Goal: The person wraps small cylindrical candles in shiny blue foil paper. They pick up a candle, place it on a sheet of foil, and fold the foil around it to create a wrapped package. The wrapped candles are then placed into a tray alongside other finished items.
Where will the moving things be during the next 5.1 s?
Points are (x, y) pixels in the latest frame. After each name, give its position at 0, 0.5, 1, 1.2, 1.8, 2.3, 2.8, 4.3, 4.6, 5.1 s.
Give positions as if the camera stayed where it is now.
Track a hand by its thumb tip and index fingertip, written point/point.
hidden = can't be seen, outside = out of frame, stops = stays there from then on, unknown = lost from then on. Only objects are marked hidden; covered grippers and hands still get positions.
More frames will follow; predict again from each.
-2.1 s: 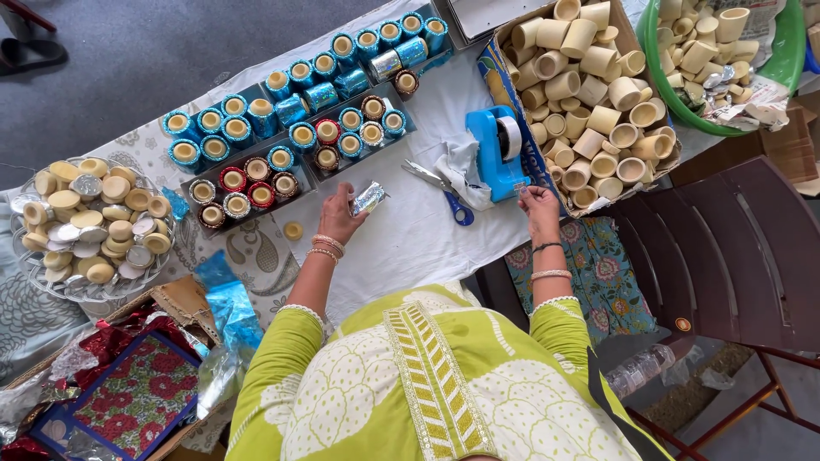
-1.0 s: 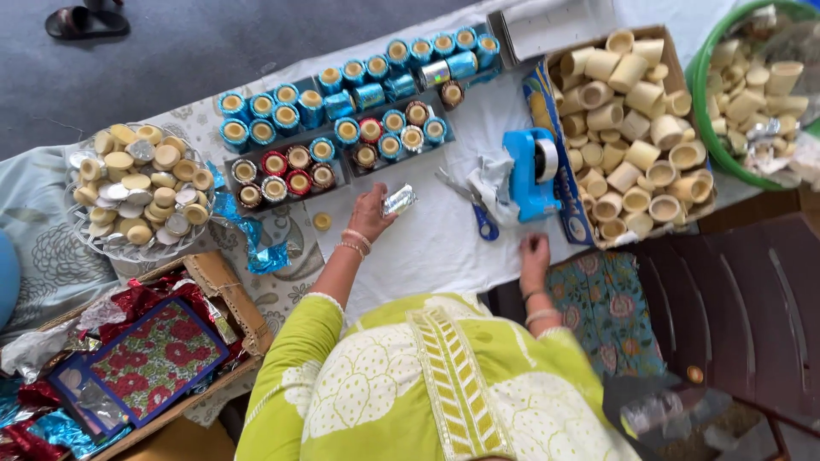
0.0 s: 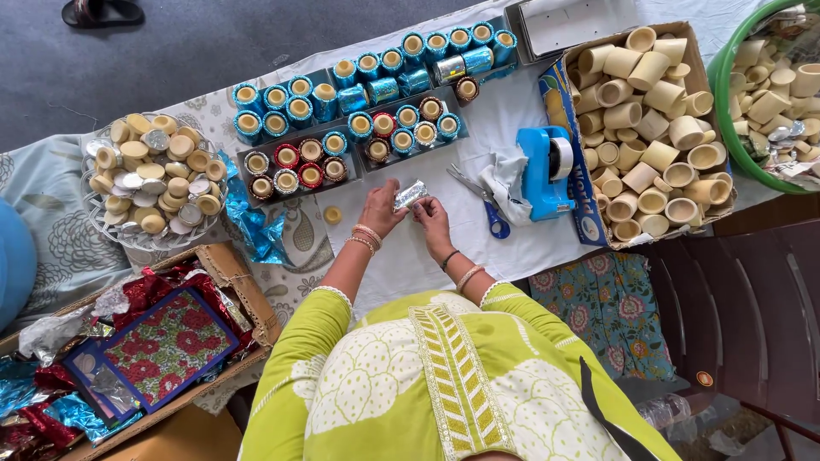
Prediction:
right hand: (415, 203)/(416, 203) (421, 206)/(422, 206) (417, 205)/(419, 205) (415, 204)/(421, 203) (419, 204)/(421, 195) (416, 206)/(408, 189) (422, 204)/(412, 185) (570, 199)/(581, 201) (566, 203)/(575, 205) (563, 210)/(575, 210)

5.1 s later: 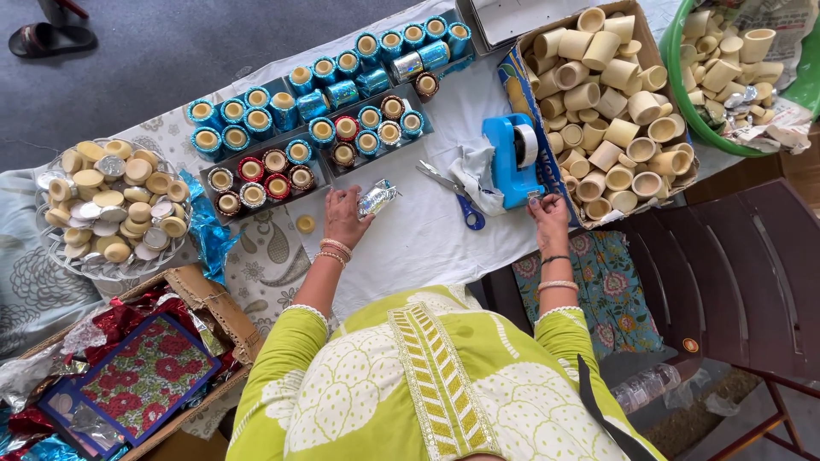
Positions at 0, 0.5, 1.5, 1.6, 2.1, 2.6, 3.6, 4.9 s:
piece of clear tape: (534, 196) (534, 198) (377, 202) hidden hidden hidden hidden hidden
right hand: (532, 199)/(544, 197) (528, 197)/(543, 202) (373, 213)/(379, 204) (373, 212)/(378, 204) (372, 213)/(372, 202) (374, 208)/(380, 194) (378, 213)/(385, 181) (373, 229)/(362, 200)

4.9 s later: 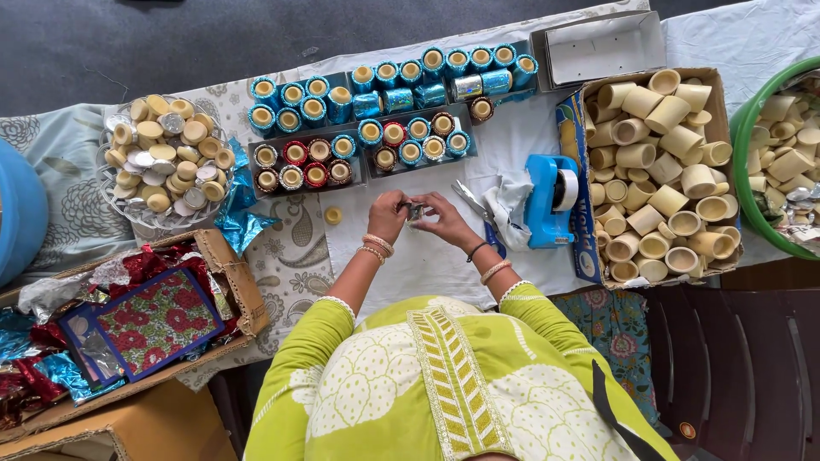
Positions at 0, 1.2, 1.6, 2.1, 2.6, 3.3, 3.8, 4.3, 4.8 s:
left hand: (407, 205)/(405, 202) (412, 207)/(410, 200) (414, 211)/(409, 185) (409, 210)/(396, 191) (412, 211)/(410, 192) (408, 218)/(412, 205) (408, 218)/(410, 204) (408, 216)/(409, 194) (410, 217)/(415, 198)
right hand: (413, 230)/(410, 200) (418, 210)/(421, 194) (422, 205)/(420, 190) (420, 211)/(413, 191) (418, 211)/(410, 188) (415, 203)/(408, 197) (416, 207)/(411, 195) (418, 207)/(415, 203) (431, 206)/(424, 195)

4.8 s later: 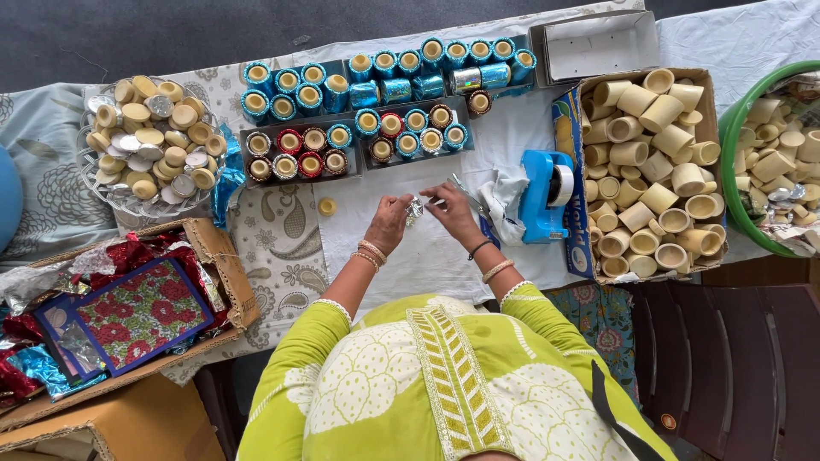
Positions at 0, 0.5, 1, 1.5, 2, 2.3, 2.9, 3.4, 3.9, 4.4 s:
right hand: (428, 203)/(421, 193) (415, 208)/(412, 188) (414, 207)/(414, 198) (412, 208)/(417, 195) (414, 204)/(418, 192) (415, 210)/(419, 194) (414, 207)/(417, 194) (416, 201)/(418, 191) stops

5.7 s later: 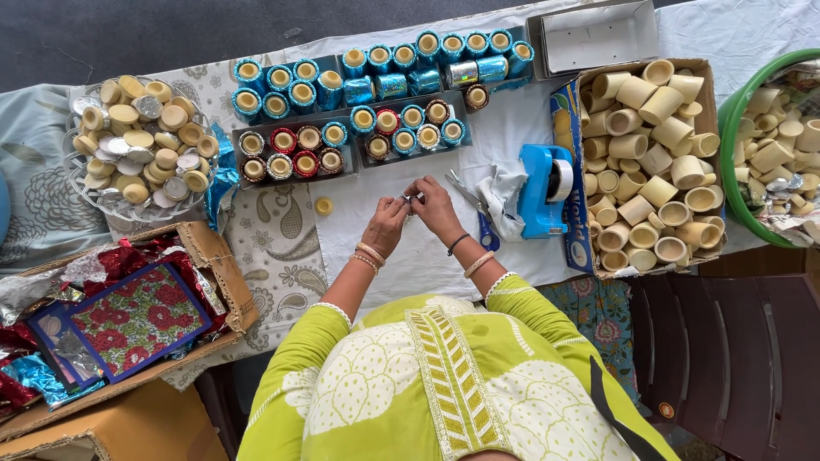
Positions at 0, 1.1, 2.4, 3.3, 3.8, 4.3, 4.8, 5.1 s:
left hand: (400, 215)/(408, 204) (403, 211)/(412, 198) (411, 214)/(413, 198) (418, 211)/(417, 184) (418, 214)/(418, 183) (415, 202)/(414, 183) stops
right hand: (412, 198)/(409, 193) (431, 188)/(427, 187) (435, 197)/(435, 189) (466, 209)/(466, 198) (424, 205)/(428, 199) (423, 203)/(427, 198) (421, 207)/(425, 193) (426, 203)/(426, 189)

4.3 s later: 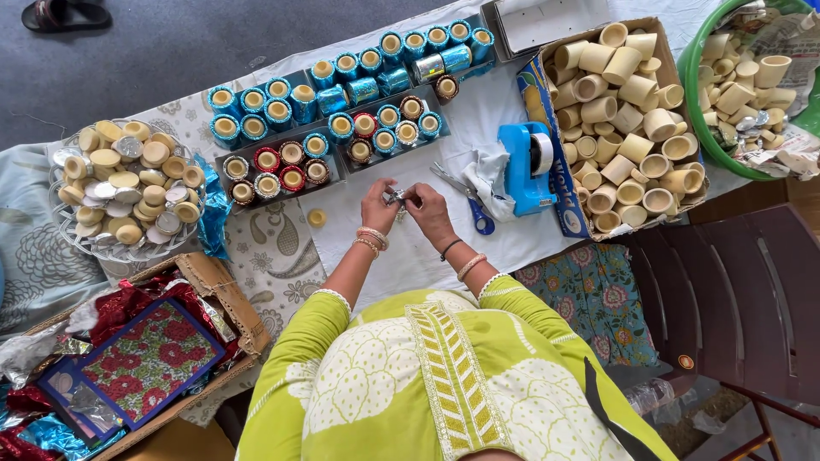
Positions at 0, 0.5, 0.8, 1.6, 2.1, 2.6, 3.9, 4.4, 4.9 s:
left hand: (398, 201)/(394, 182) (397, 198)/(395, 186) (395, 197)/(394, 184) (393, 205)/(381, 201) (396, 207)/(390, 201) (396, 206)/(396, 201) (395, 206)/(393, 198) (394, 206)/(394, 201) (391, 207)/(396, 191)

